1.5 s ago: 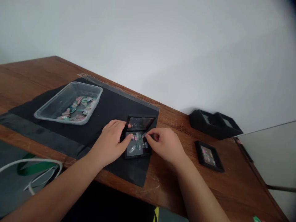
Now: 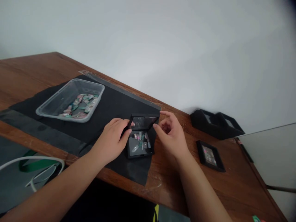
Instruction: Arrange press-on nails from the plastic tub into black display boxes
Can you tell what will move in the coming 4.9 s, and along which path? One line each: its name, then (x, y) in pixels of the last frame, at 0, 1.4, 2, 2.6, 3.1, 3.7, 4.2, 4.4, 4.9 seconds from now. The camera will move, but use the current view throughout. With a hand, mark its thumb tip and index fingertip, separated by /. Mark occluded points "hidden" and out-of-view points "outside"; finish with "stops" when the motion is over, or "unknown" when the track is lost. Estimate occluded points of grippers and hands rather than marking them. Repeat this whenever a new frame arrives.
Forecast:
left hand: (130, 129)/(133, 126) (136, 145)/(130, 152) (133, 142)/(138, 142) (137, 142)/(139, 143) (137, 139)/(132, 144) (138, 142)/(136, 138) (137, 141)/(138, 140) (138, 142)/(135, 146) (137, 139)/(136, 141)
right hand: (155, 125)/(159, 114) (152, 128)/(157, 137) stops

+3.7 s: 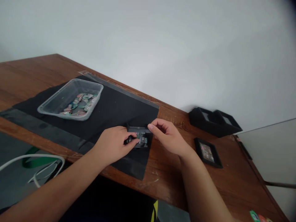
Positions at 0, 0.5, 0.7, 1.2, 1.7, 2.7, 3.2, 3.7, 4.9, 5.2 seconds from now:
left hand: (136, 139)/(134, 136) (135, 138)/(136, 138) (136, 139)/(133, 143) (135, 136)/(134, 138) (137, 138)/(133, 138) (134, 134)/(126, 142) (135, 130)/(129, 138) (132, 128)/(128, 136) (132, 129)/(124, 138) (131, 128)/(126, 136)

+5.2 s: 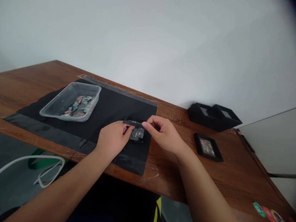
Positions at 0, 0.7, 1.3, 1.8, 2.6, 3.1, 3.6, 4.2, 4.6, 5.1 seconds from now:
black hinged display box: (135, 130) (135, 130) (134, 129) (134, 129) (134, 128) (136, 128) (139, 126) (138, 128) stops
left hand: (130, 127)/(125, 135) (131, 127)/(121, 135) (129, 124)/(124, 133) (129, 124)/(125, 132) (131, 125)/(125, 131) (132, 126)/(130, 130) (138, 132)/(136, 124) (139, 134)/(136, 125) (138, 132)/(134, 122) (135, 131)/(132, 125)
right hand: (142, 123)/(149, 132) (141, 125)/(148, 132) (141, 125)/(148, 132) (141, 125)/(148, 132) (141, 125)/(147, 133) (146, 121)/(151, 130) (149, 119)/(152, 128) stops

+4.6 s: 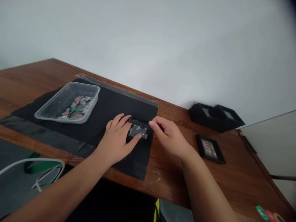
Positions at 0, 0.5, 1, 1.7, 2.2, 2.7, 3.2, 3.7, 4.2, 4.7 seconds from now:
left hand: (138, 134)/(135, 124) (136, 133)/(132, 127) (130, 131)/(132, 128) (132, 136)/(134, 130) (132, 136)/(134, 130) (133, 137)/(134, 130) (124, 133)/(132, 127) (127, 133)/(133, 127) (127, 134)/(135, 130) (123, 134)/(130, 129)

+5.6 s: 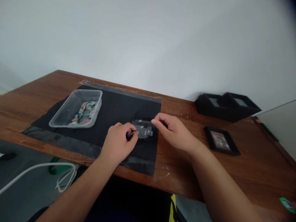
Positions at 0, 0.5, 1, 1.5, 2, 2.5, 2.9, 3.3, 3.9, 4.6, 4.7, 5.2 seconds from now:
left hand: (136, 132)/(136, 132) (135, 130)/(131, 135) (137, 130)/(135, 136) (138, 131)/(135, 135) (139, 136)/(141, 131) (141, 136)/(141, 129) (143, 135)/(140, 131) (141, 133)/(140, 130) (140, 132)/(139, 130) (132, 133)/(136, 131) (134, 132)/(137, 132) (137, 132)/(139, 130)

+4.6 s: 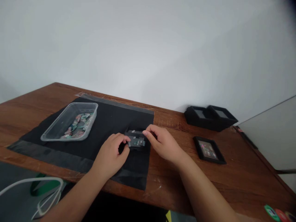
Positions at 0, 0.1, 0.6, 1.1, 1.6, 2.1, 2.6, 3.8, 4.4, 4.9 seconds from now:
left hand: (125, 145)/(129, 143) (127, 144)/(130, 143) (130, 144)/(132, 142) (129, 143)/(135, 140) (134, 144)/(135, 142) (131, 143)/(135, 142) (132, 143)/(136, 143) (130, 143)/(134, 141) (128, 144)/(133, 139) (130, 142)/(132, 138)

